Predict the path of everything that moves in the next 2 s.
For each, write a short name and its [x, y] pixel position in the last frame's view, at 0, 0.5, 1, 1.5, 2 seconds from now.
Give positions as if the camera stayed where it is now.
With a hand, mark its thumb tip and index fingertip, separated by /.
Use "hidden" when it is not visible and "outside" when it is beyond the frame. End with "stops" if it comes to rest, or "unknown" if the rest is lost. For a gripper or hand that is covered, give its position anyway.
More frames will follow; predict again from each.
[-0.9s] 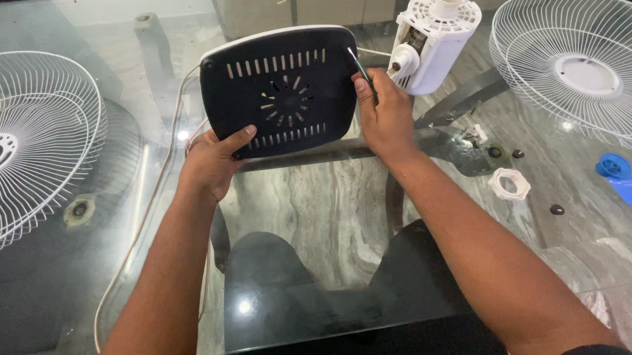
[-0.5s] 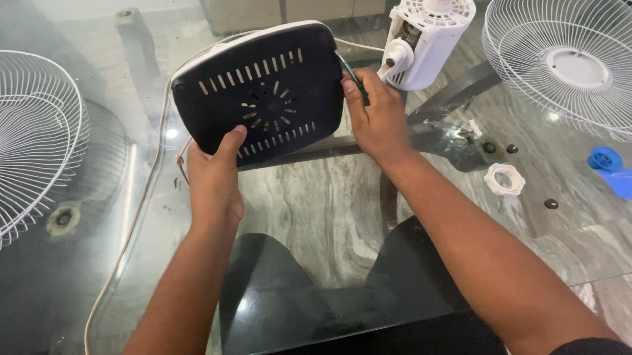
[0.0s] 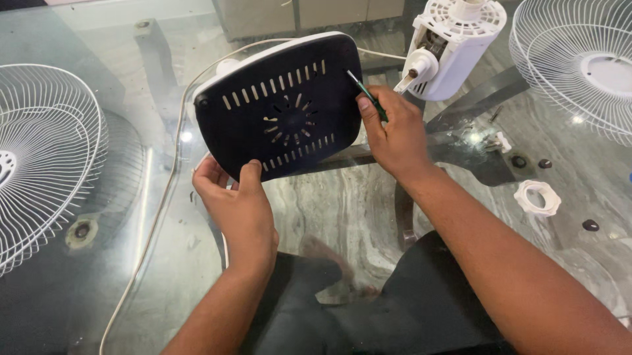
left hand: [254, 162]/[218, 152] [247, 164]/[210, 156] [265, 157]/[220, 138] [276, 155]/[249, 133] [311, 160]/[292, 132]

